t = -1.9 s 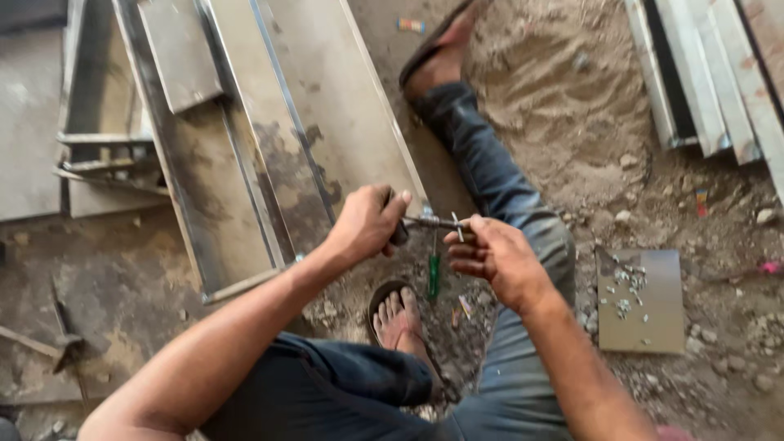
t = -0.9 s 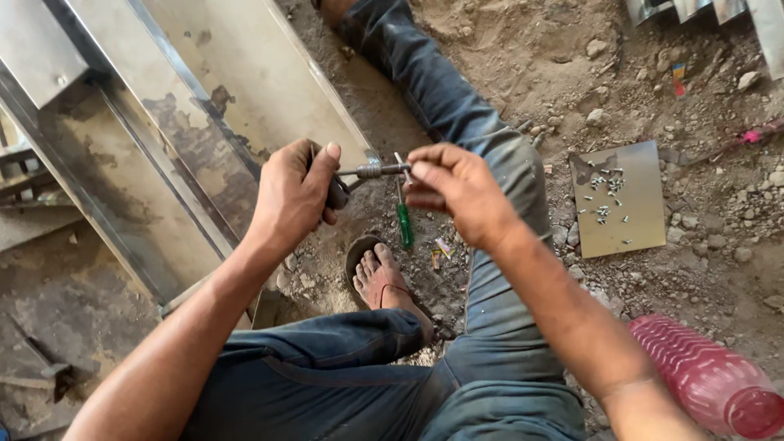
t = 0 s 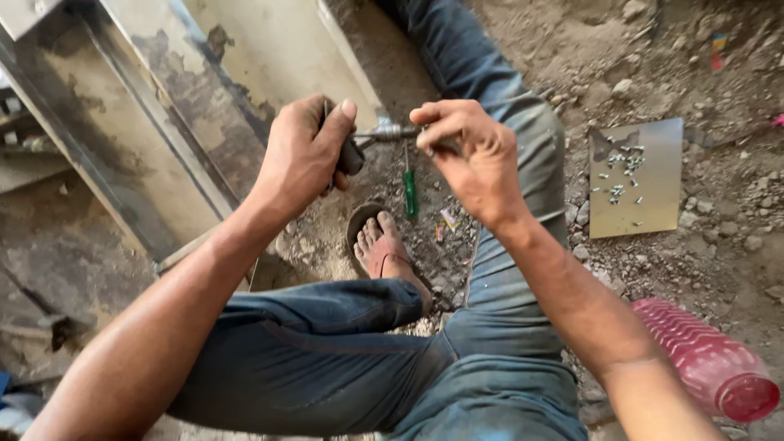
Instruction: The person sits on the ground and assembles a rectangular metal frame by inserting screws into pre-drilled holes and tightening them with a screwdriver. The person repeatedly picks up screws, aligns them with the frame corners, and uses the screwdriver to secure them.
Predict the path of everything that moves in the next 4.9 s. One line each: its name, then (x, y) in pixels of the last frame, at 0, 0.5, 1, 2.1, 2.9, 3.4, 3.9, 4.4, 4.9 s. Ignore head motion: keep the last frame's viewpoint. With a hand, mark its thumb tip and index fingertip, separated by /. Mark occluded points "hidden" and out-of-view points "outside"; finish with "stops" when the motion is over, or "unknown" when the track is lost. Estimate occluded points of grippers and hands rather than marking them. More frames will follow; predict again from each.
T-handle tap wrench: (397, 132) (414, 134) (430, 134) (417, 119) (728, 208) (694, 207) (672, 221) stops
dark metal latch fitting: (348, 154) (353, 155) (364, 155) (346, 145) (263, 137) (255, 141) (256, 145) (265, 150) (271, 161)
left hand: (351, 103)/(348, 136) (360, 103)/(351, 133) (374, 103)/(366, 131) (348, 94)/(349, 124) (272, 112)/(269, 101) (265, 124)/(258, 108) (265, 127)/(256, 109) (278, 134)/(267, 114) (282, 145)/(273, 127)
right hand: (420, 141)/(422, 134) (450, 139)/(442, 138) (454, 133)/(443, 142) (435, 134)/(426, 118) (702, 202)/(718, 200) (667, 211)/(680, 200) (658, 195)/(666, 187) (643, 191)/(649, 187) (650, 204)/(640, 195)

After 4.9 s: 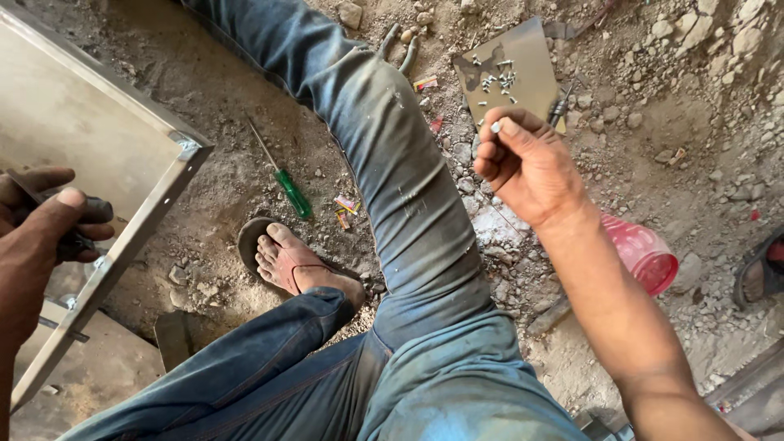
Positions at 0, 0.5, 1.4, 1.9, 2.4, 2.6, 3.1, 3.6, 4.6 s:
dark metal latch fitting: (76, 220) (85, 229) (102, 230) (99, 237) (96, 241) (97, 242) (96, 242) (96, 247) (100, 251)
small silver screw: (496, 127) (469, 151) (458, 166) (498, 159) (523, 154) (523, 154) (517, 157) (487, 190) (468, 203)
left hand: (73, 199)/(61, 176) (84, 210)/(67, 184) (94, 211)/(82, 187) (95, 216)/(79, 193) (92, 220)/(74, 196) (91, 224)/(72, 200) (93, 225)/(71, 204) (90, 229)/(72, 203) (95, 231)/(78, 207)
right hand: (508, 123)/(496, 117) (486, 146)/(470, 141) (476, 156)/(463, 166) (464, 145)/(461, 148) (538, 145)/(539, 136) (528, 149)/(525, 134) (514, 149)/(519, 146) (488, 188)/(497, 187) (468, 205)/(491, 205)

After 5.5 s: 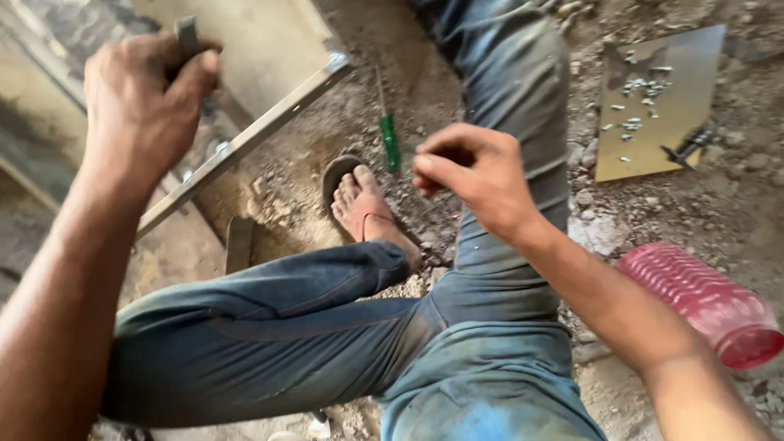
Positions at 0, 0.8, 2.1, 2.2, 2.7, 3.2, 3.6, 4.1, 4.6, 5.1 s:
rectangular sheet-metal frame: (135, 43) (135, 43) (135, 43) (118, 80) (159, 91) (161, 96) (143, 107) (125, 129) stops
dark metal latch fitting: (187, 43) (235, 54) (255, 68) (269, 79) (290, 84) hidden hidden hidden hidden hidden
small silver screw: (416, 156) (341, 148) (371, 106) (378, 119) (381, 127) (376, 127) (309, 139) (301, 127) (295, 121) (296, 115)
left hand: (211, 53)/(212, 46) (213, 8)/(243, 30) (252, 65)/(261, 57) (259, 88)/(268, 76) (278, 94)/(285, 84) (277, 94)/(296, 92) (285, 112)/(285, 95) (276, 119)/(272, 118) (272, 120)/(270, 116) (283, 116)/(279, 99)
right hand: (427, 162)/(424, 157) (351, 143)/(342, 141) (378, 106)/(372, 99) (385, 121)/(378, 114) (385, 128)/(379, 125) (381, 129)/(375, 125) (312, 136)/(306, 118) (298, 121)/(292, 106) (293, 113)/(290, 103) (295, 103)/(288, 101)

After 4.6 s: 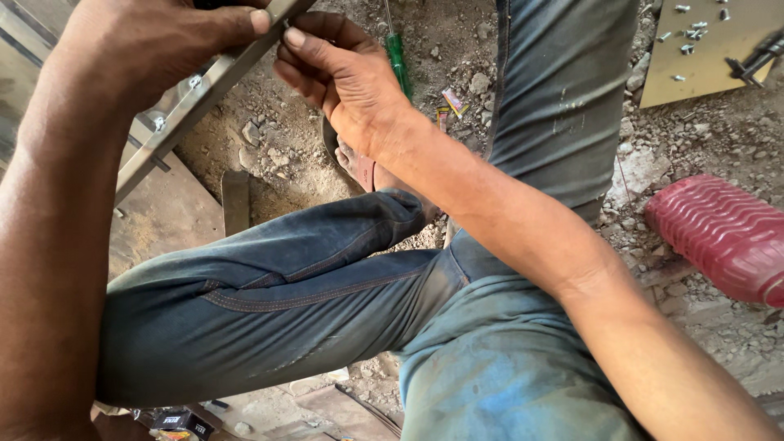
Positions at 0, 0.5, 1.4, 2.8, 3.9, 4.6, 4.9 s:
rectangular sheet-metal frame: (31, 37) (27, 32) outside outside outside outside outside
small silver screw: (287, 25) (288, 16) outside outside outside outside outside
left hand: (256, 26)/(252, 22) (270, 17)/outside outside outside outside outside outside
right hand: (283, 11)/outside outside outside outside outside outside outside

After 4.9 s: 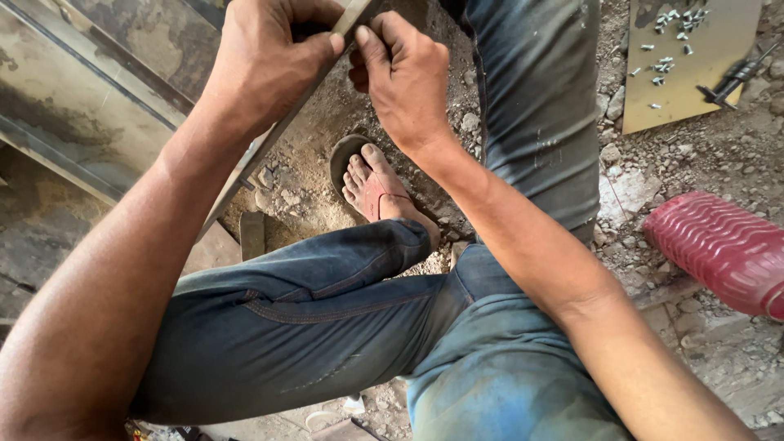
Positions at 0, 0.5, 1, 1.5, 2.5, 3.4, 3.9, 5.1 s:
rectangular sheet-metal frame: (135, 55) (132, 57) (131, 55) (125, 53) (124, 49) (122, 55) (119, 42) (128, 46)
green-handled screwdriver: hidden (397, 135) (397, 135) hidden hidden hidden (391, 99) (438, 100)
left hand: (335, 42)/(348, 24) (336, 41)/(348, 22) (336, 42)/(351, 25) (341, 53)/(351, 5) (338, 53)/(360, 1) (341, 52)/(352, 17) (333, 53)/outside (339, 57)/outside
right hand: (349, 12)/(352, 37) (347, 15)/(338, 41) (355, 12)/(346, 29) (352, 6)/(345, 20) outside/(336, 15) (364, 10)/(347, 42) (394, 107)/(395, 81) (452, 126)/(450, 92)

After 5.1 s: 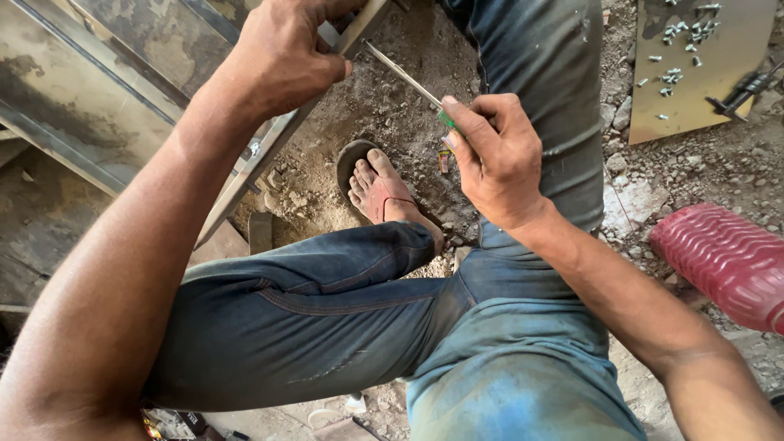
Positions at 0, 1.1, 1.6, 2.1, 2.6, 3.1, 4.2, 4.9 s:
rectangular sheet-metal frame: (141, 55) outside outside outside outside outside outside outside
dark metal latch fitting: (331, 33) (335, 25) (334, 24) (335, 26) (338, 28) (334, 7) hidden hidden
green-handled screwdriver: (439, 108) (440, 102) (445, 105) (443, 103) (442, 117) (432, 112) hidden (402, 195)
left hand: (342, 65)/(360, 3) (348, 60)/outside (346, 56)/outside (345, 55)/outside (344, 64)/outside (336, 50)/outside (15, 45)/(4, 46) (454, 18)/outside
right hand: (452, 133)/(450, 101) (453, 97)/(457, 118) (449, 95)/(444, 113) (436, 108)/(452, 91) (444, 118)/(441, 104) (436, 106)/(426, 99) outside outside

